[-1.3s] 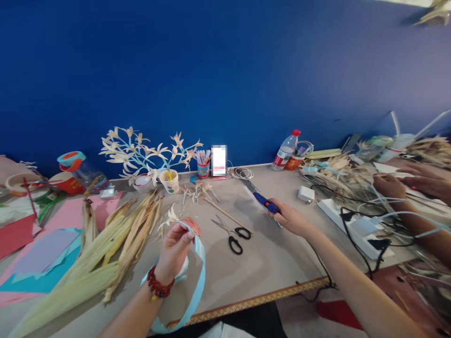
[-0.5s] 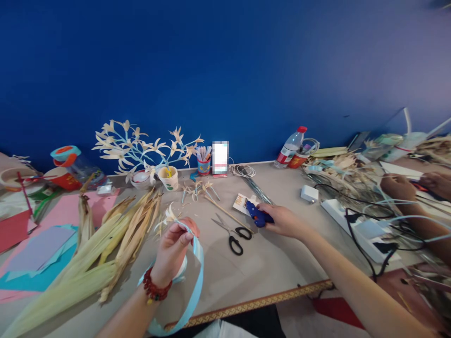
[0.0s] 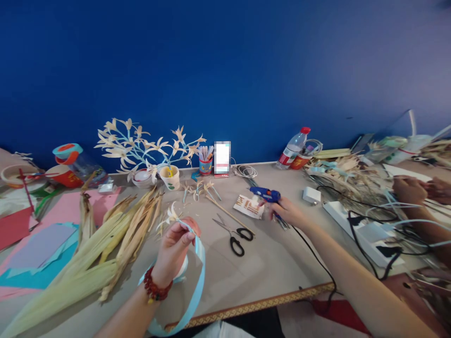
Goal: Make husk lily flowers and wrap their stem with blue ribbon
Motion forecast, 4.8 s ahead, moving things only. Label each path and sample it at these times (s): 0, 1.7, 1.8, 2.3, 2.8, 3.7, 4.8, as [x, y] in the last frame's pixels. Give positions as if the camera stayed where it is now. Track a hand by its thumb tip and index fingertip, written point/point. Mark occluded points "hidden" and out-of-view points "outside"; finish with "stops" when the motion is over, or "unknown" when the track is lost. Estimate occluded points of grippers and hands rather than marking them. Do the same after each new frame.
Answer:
blue hot glue gun: [267, 195] [271, 176] [268, 178] [245, 220] [247, 250] [242, 254] [240, 258]
husk lily with blue stem: [173, 218] [175, 215] [174, 215] [161, 215] [163, 221] [167, 235] [168, 234]
light blue ribbon: [200, 280] [199, 284] [198, 284] [192, 271] [198, 271] [208, 271] [208, 272]
left hand: [193, 232]/[193, 235] [194, 232]/[193, 235] [193, 231]/[192, 234] [185, 226]/[185, 229] unknown
right hand: [268, 202]/[262, 205] [269, 186]/[269, 185] [266, 189]/[266, 188] [240, 231]/[233, 231] [244, 261]/[235, 240] [243, 266]/[232, 247] [236, 270]/[229, 249]

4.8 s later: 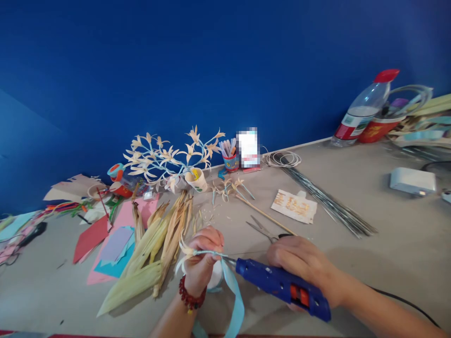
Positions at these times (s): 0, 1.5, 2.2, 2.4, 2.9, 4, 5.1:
blue hot glue gun: [283, 286] [281, 286] [282, 286] [280, 284] [295, 204] [317, 232] [317, 232]
husk lily with blue stem: [190, 252] [187, 249] [188, 244] [189, 245] [186, 241] [183, 253] [195, 244]
light blue ribbon: [237, 303] [237, 302] [237, 302] [237, 303] [235, 307] [231, 317] [249, 300]
left hand: [219, 253]/[218, 256] [217, 251]/[215, 253] [216, 249]/[214, 251] [217, 249]/[216, 252] [216, 251]/[215, 253] [212, 257]/[210, 258] [221, 263]/[221, 262]
right hand: [278, 304]/[266, 269] [284, 286]/[279, 278] [285, 291]/[276, 274] [280, 290]/[274, 274] [295, 217]/[297, 207] [246, 331]/[242, 289] [232, 248]/[237, 249]

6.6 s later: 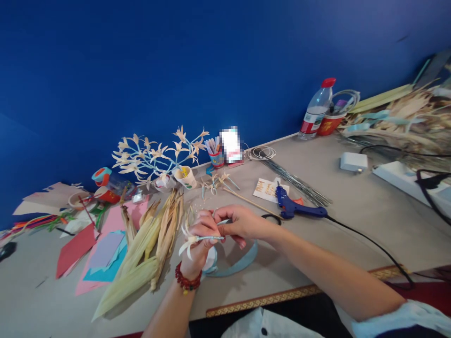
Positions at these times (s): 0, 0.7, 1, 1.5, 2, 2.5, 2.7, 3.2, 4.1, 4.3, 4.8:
husk lily with blue stem: [192, 239] [187, 214] [158, 217] [134, 213] [191, 203] [203, 204] [203, 205] [203, 207] [193, 205] [203, 206] [202, 206]
light blue ribbon: [244, 262] [238, 262] [221, 225] [212, 232] [215, 258] [219, 251] [219, 251] [220, 253] [218, 256] [217, 256] [216, 259]
white spool of blue ribbon: [209, 258] [209, 258] [209, 258] [217, 250] [212, 270] stops
left hand: [212, 236]/[213, 241] [206, 222]/[202, 223] [184, 225]/[181, 227] [162, 221]/[157, 224] [207, 213]/[203, 215] [217, 214]/[213, 215] [217, 216]/[215, 217] [219, 218]/[216, 220] [210, 216]/[207, 219] [218, 220]/[215, 222] [217, 218]/[215, 222]
right hand: [212, 234]/[219, 232] [224, 220]/[218, 209] [246, 227]/[231, 214] [232, 254]/[220, 228] [227, 211]/[224, 212] [223, 215]/[226, 219] [224, 218]/[227, 221] [221, 223]/[226, 226] [234, 201]/[236, 206] [243, 186]/[242, 188] [232, 185]/[236, 186]

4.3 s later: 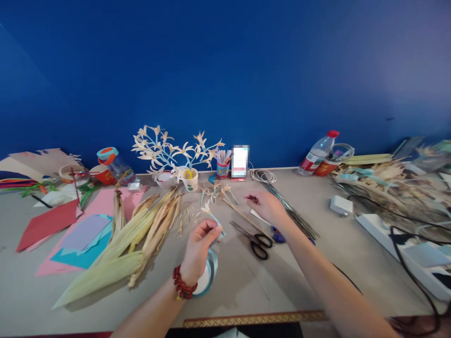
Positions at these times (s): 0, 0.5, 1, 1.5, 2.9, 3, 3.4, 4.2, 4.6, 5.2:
husk lily with blue stem: [226, 190] [225, 189] [231, 205] [230, 204] [226, 205] [226, 205] [222, 206] [218, 204] [215, 202] [214, 202]
right hand: [246, 201]/[244, 203] [234, 198]/[238, 200] [231, 224]/[236, 224] [230, 223]/[234, 227] [228, 226]/[232, 231] [227, 226]/[233, 231] [226, 229]/[232, 232] [227, 229]/[228, 230] [227, 231]/[224, 231] [225, 233]/[224, 234]

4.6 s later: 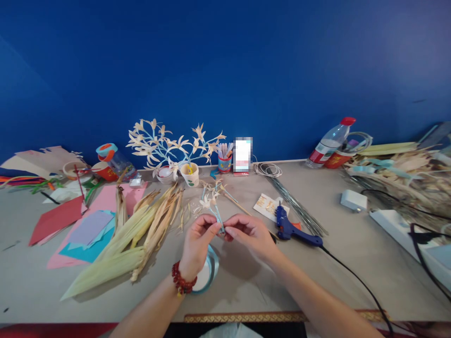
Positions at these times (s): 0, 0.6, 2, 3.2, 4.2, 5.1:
blue hot glue gun: [288, 228] [288, 228] [288, 228] [286, 225] [287, 220] [315, 195]
right hand: [226, 229]/[224, 229] [224, 231]/[224, 231] [227, 226]/[224, 227] [302, 240]/[289, 223] [299, 228]/[284, 219] [303, 204]/[300, 204]

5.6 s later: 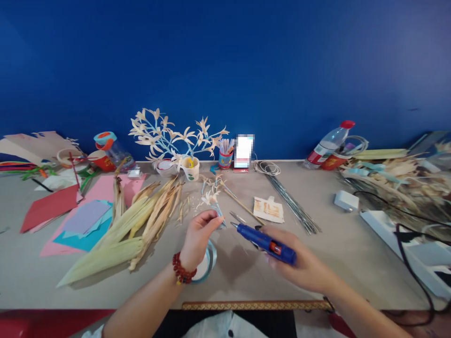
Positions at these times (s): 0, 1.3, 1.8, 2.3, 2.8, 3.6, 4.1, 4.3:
blue hot glue gun: [266, 243] [258, 242] [258, 242] [259, 244] [260, 244] [288, 227] [288, 233] [288, 235]
right hand: [268, 258]/[261, 235] [259, 252]/[255, 252] [258, 253]/[252, 248] [259, 257]/[253, 250] [259, 257]/[253, 252] [293, 234]/[292, 229] [300, 243]/[293, 230] [285, 239]/[284, 236]

